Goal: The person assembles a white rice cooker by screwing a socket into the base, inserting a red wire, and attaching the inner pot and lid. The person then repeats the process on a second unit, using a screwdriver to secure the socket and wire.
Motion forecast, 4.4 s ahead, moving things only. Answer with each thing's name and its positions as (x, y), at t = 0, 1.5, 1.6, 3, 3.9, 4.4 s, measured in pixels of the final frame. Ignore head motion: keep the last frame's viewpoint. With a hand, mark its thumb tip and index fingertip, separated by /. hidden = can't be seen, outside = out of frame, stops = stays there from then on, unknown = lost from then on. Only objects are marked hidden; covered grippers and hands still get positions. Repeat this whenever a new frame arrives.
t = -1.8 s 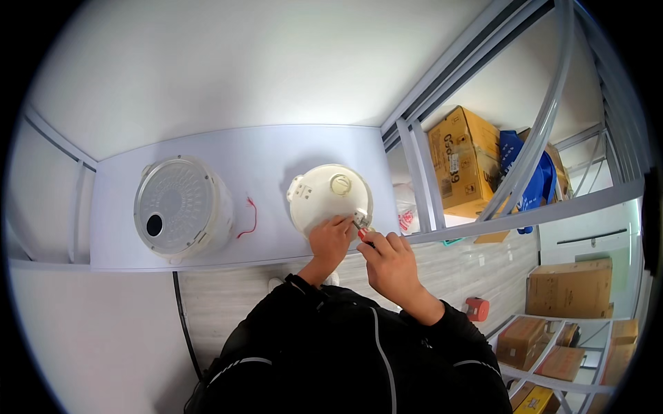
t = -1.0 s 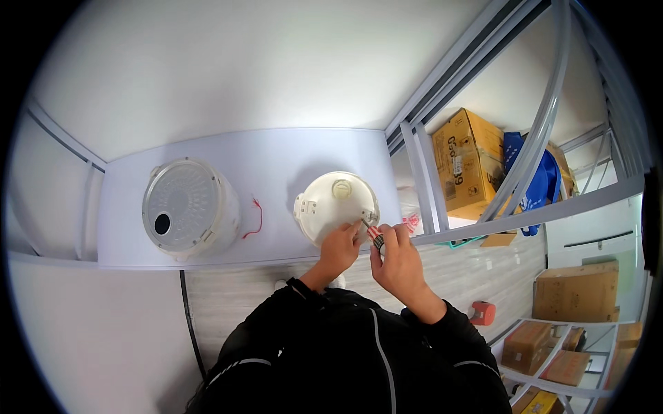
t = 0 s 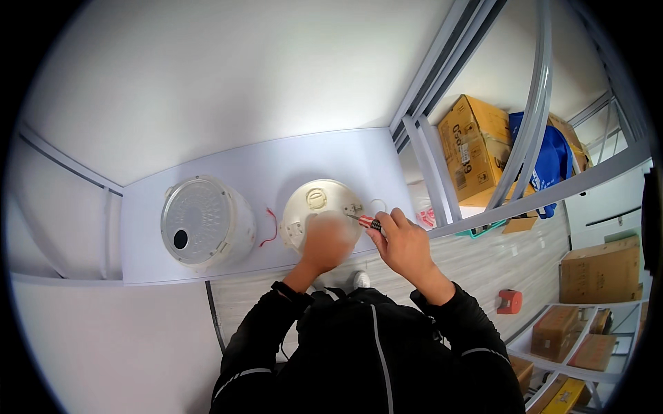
round white rice cooker lid: (322, 217) (321, 217) (321, 217) (321, 219) (299, 229) (300, 227)
red and black screwdriver: (367, 221) (358, 218) (356, 217) (379, 199) (343, 218) (343, 215)
left hand: (350, 247)/(348, 242) (346, 245)/(344, 217) (346, 245)/(344, 217) (344, 247)/(342, 219) (318, 257)/(314, 237) (320, 262)/(313, 248)
right hand: (372, 233)/(379, 217) (377, 225)/(386, 209) (376, 222)/(385, 206) (387, 212)/(391, 196) (344, 231)/(352, 219) (370, 218)/(374, 213)

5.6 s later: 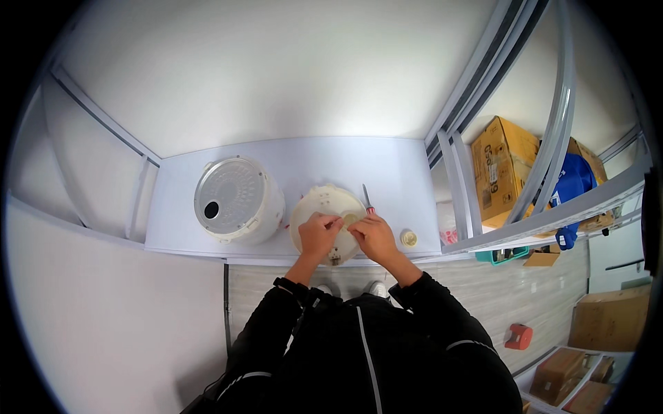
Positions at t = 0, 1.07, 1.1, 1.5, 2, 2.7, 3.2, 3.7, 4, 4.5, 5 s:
small cream valve cap: (408, 238) (408, 238) (408, 238) (404, 239) (400, 239) (364, 225) (362, 221) (368, 222) stops
left hand: (340, 221)/(336, 219) (352, 237)/(347, 219) (352, 237)/(347, 219) (351, 238)/(347, 220) (347, 241)/(343, 219) (348, 249)/(348, 225) stops
right hand: (353, 232)/(351, 229) (360, 234)/(360, 226) (360, 234)/(360, 227) (402, 226)/(405, 214) (402, 245)/(399, 233) (358, 237)/(365, 222) (359, 232)/(367, 226) (370, 226)/(370, 210) (361, 233)/(366, 214) (360, 242)/(366, 216) (361, 240)/(371, 220)

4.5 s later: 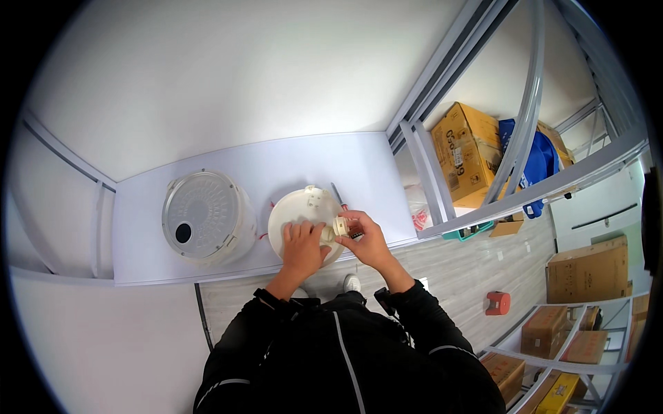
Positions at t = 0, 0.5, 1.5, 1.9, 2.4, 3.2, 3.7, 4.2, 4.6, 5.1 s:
round white rice cooker lid: (307, 226) (307, 226) (308, 226) (310, 227) (309, 226) (308, 225) (301, 224) (302, 222) (307, 216) (330, 202)
small cream valve cap: (340, 226) (344, 226) (333, 235) (332, 235) (329, 236) (326, 235) (323, 231) (323, 229) (325, 221) (355, 212)
left hand: (327, 249)/(323, 225) (328, 250)/(324, 224) (328, 249)/(324, 224) (329, 248)/(325, 226) (328, 248)/(323, 225) (320, 246)/(322, 226) (323, 244)/(318, 223) (322, 244)/(316, 222) (316, 244)/(298, 216) (328, 252)/(330, 230)
right hand: (338, 241)/(341, 215) (341, 240)/(348, 218) (337, 245)/(334, 228) (336, 245)/(333, 228) (333, 243)/(330, 228) (326, 241)/(332, 232) (328, 235)/(337, 216) (333, 228)/(341, 215) (340, 217)/(343, 203) (369, 205)/(375, 188)

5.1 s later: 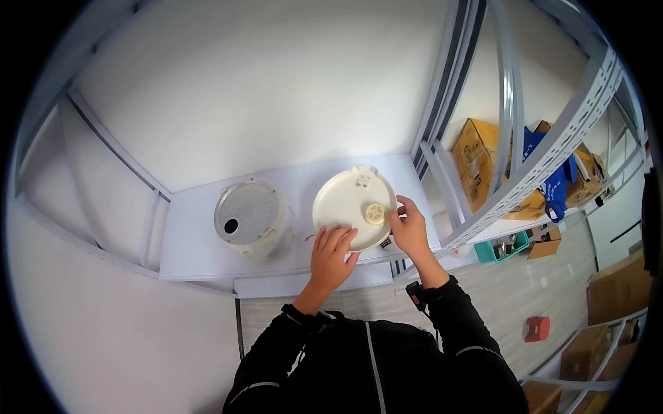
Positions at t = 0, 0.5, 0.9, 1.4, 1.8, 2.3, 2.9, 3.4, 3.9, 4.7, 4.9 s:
round white rice cooker lid: (355, 209) (398, 232) (389, 244) (331, 276) (292, 286) (283, 288) (269, 279) (267, 250) (283, 237) (280, 254) (277, 252)
small cream valve cap: (375, 214) (422, 240) (411, 251) (358, 276) (315, 290) (306, 295) (293, 284) (290, 250) (310, 239) (295, 229) (294, 228)
short red wire: (311, 236) (311, 236) (311, 236) (311, 236) (311, 236) (311, 236) (314, 226) (317, 199) (298, 214) (249, 254) (235, 261)
left hand: (354, 253)/(355, 230) (395, 276)/(396, 252) (367, 280)/(349, 265) (327, 314)/(303, 298) (285, 321)/(266, 304) (270, 313)/(255, 300) (260, 308)/(243, 293) (261, 285)/(241, 275) (285, 278)/(264, 258) (273, 282)/(267, 263) (266, 283)/(258, 263)
right hand: (390, 211)/(396, 197) (435, 240)/(439, 223) (428, 253)/(433, 233) (374, 277)/(375, 253) (334, 254)/(334, 254) (324, 247)/(323, 226) (328, 230)/(332, 225) (329, 210)/(327, 211) (309, 217)/(307, 215) (286, 250)/(287, 244) (276, 253)/(277, 251)

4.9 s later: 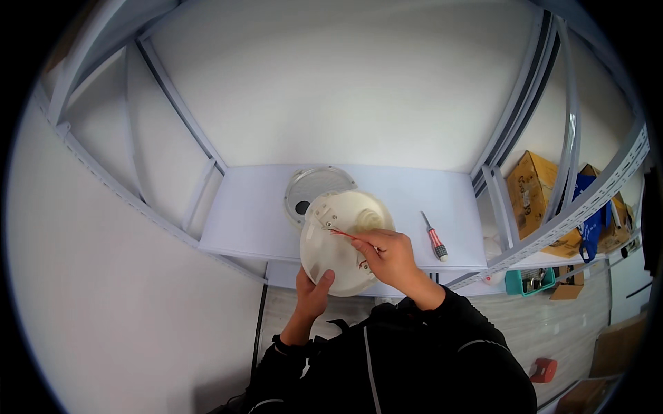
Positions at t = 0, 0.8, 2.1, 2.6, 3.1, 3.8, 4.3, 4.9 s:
round white rice cooker lid: (347, 242) (338, 241) (349, 243) (345, 243) (337, 239) (323, 243) (328, 237) (344, 218)
small cream valve cap: (369, 221) (360, 218) (372, 219) (367, 218) (357, 216) (343, 224) (349, 218) (366, 198)
short red wire: (350, 236) (339, 228) (346, 232) (338, 237) (330, 240) (310, 247) (312, 244) (326, 224)
left hand: (330, 270)/(324, 249) (323, 271)/(316, 250) (336, 274)/(331, 252) (332, 275)/(327, 254) (329, 273)/(321, 250) (293, 270)/(292, 243) (292, 255)/(293, 237) (292, 241)/(283, 223)
right hand: (354, 242)/(354, 239) (347, 232)/(346, 231) (348, 231)/(351, 230) (341, 234)/(346, 238) (331, 243)/(330, 233) (358, 232)/(361, 214) (358, 244)/(351, 224) (366, 225)/(358, 216)

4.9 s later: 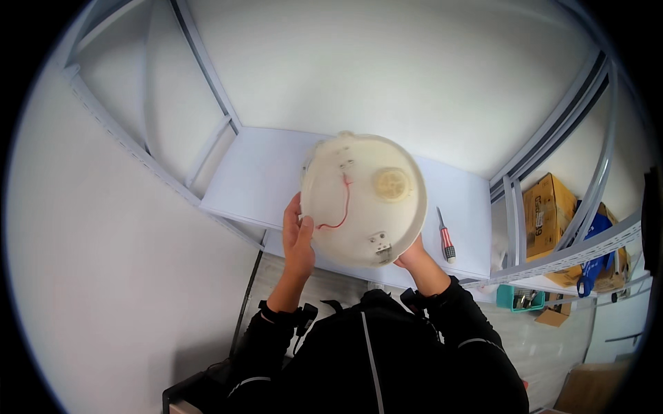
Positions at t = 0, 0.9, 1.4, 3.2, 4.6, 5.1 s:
round white rice cooker lid: (364, 200) (406, 167) (349, 166) (341, 176) (345, 180) (351, 187)
small cream valve cap: (391, 184) (409, 171) hidden hidden hidden hidden
short red wire: (347, 204) (390, 160) hidden hidden hidden hidden
left hand: (306, 215)/(298, 195) (326, 223)/(317, 206) (321, 214)/(310, 203) (328, 204)/(300, 192) (323, 198)/(304, 183) (320, 195)/(307, 184)
right hand: (385, 211)/(377, 200) (410, 191)/(426, 161) (359, 173)/(356, 153) (346, 184)/(344, 163) (376, 172)/(377, 154) (377, 188)/(385, 161)

